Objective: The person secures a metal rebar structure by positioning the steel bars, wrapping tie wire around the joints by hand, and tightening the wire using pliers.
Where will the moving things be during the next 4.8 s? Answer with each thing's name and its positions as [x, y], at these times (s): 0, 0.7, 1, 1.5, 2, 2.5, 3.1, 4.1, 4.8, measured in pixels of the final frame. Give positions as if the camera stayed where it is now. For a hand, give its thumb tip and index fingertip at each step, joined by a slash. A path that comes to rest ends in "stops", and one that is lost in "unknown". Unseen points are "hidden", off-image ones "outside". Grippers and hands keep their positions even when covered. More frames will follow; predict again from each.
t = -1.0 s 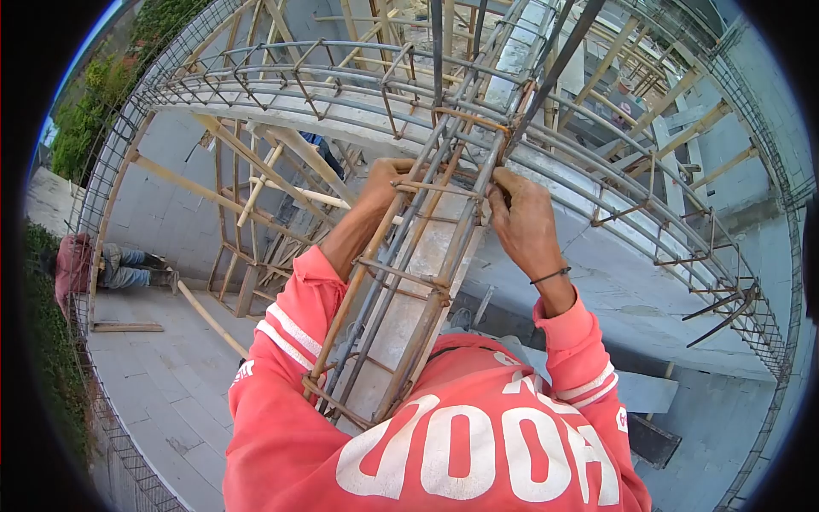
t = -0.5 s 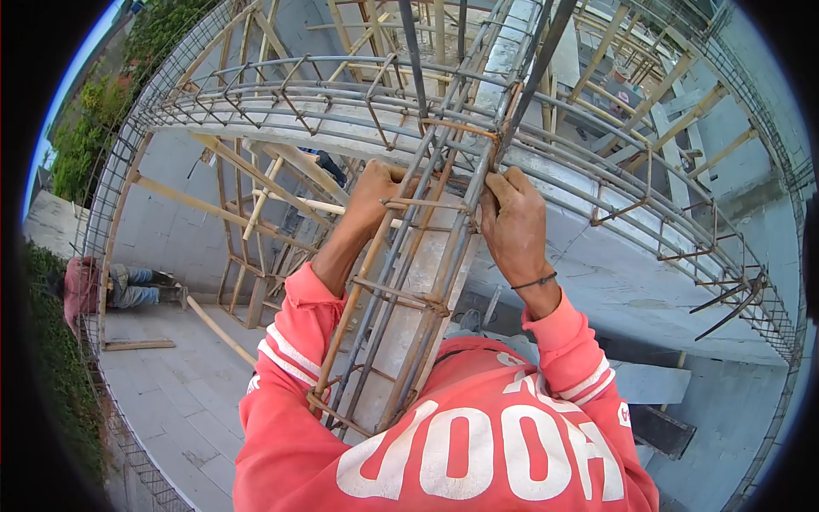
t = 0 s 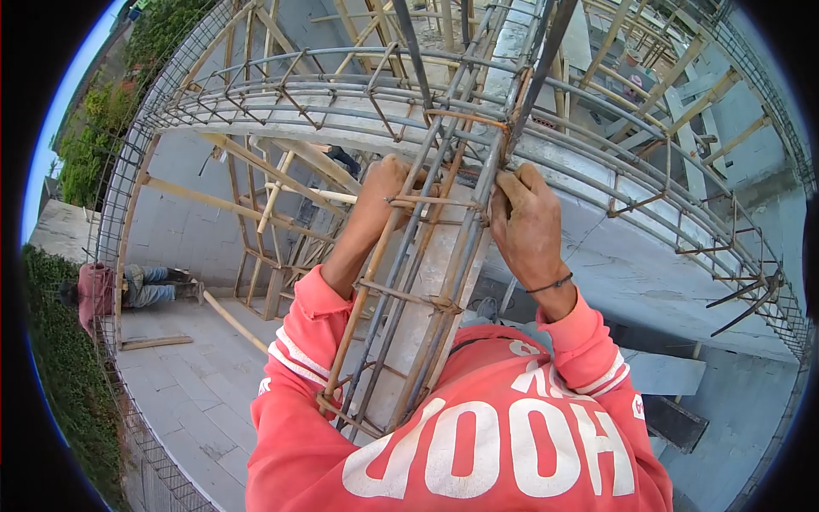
left hand: [434, 187]/[421, 189] [439, 186]/[435, 157] [431, 185]/[436, 175] [444, 188]/[445, 172] [428, 185]/[437, 159] [458, 180]/[455, 154] [461, 169]/[446, 160] [466, 179]/[460, 168] [446, 182]/[443, 177]
right hand: [500, 191]/[498, 176] [493, 202]/[494, 187] [485, 205]/[496, 189] [465, 206]/[483, 183] [480, 187]/[485, 177] [487, 190]/[484, 174] [471, 174]/[492, 173] [497, 205]/[499, 197] [746, 302]/[744, 307]

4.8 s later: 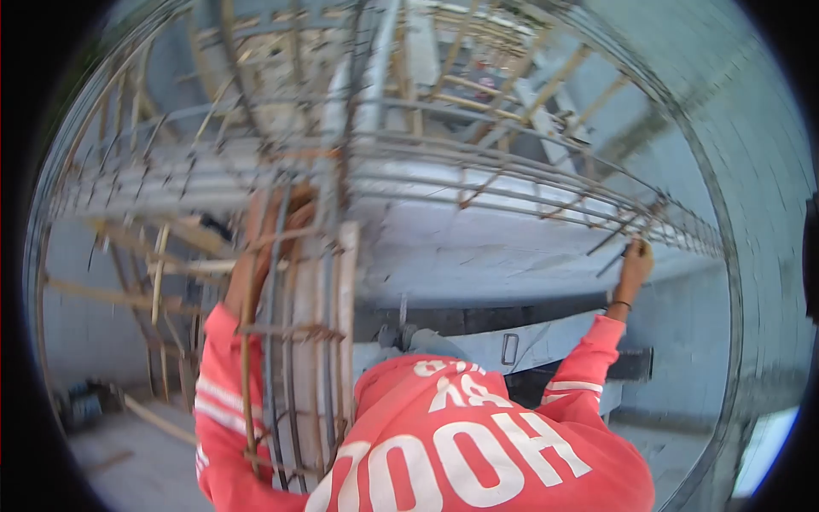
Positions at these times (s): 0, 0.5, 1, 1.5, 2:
dark metal pliers: [624, 239] [717, 185] [732, 283] [306, 280] [297, 248]
left hand: [300, 220]/[298, 217] [313, 220]/[309, 194] [311, 214]/[308, 201] [316, 208]/[313, 199] [317, 210]/[314, 201]
right hand: [633, 234]/[634, 239] [710, 183]/[709, 189] [752, 225]/[764, 203] [512, 263]/[463, 249] [448, 223]/[401, 206]

